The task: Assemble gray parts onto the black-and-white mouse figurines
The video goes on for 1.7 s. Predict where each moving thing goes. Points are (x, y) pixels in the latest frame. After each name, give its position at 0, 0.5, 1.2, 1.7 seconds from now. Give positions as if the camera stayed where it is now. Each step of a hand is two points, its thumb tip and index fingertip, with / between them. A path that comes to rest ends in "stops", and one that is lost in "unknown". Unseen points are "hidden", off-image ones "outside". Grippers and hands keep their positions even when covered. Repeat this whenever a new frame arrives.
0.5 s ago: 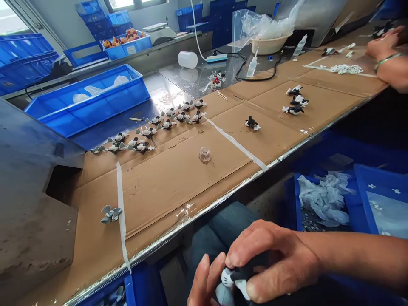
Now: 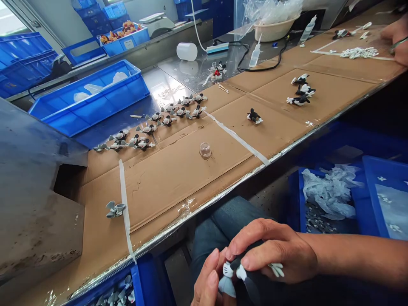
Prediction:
black-and-white mouse figurine with gray part: (242, 272) (225, 255) outside outside
right hand: (257, 274)/(241, 272) (219, 265)/(214, 247) outside outside

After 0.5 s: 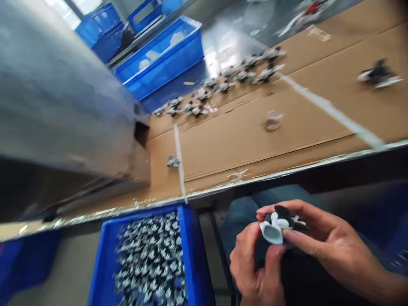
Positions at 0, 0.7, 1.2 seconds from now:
black-and-white mouse figurine with gray part: (279, 224) (165, 300) (165, 296)
left hand: (272, 247)/(256, 228) (168, 303)/(163, 304) (167, 296)/(165, 298)
right hand: (273, 228)/(268, 213) (215, 265)/(213, 261) (223, 261)/(223, 258)

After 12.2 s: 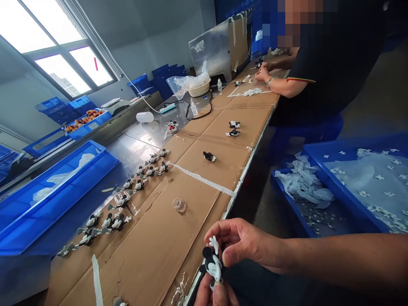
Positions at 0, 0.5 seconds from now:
black-and-white mouse figurine: (212, 262) (215, 240)
right hand: (219, 268)/(207, 243) (213, 258)/(207, 240)

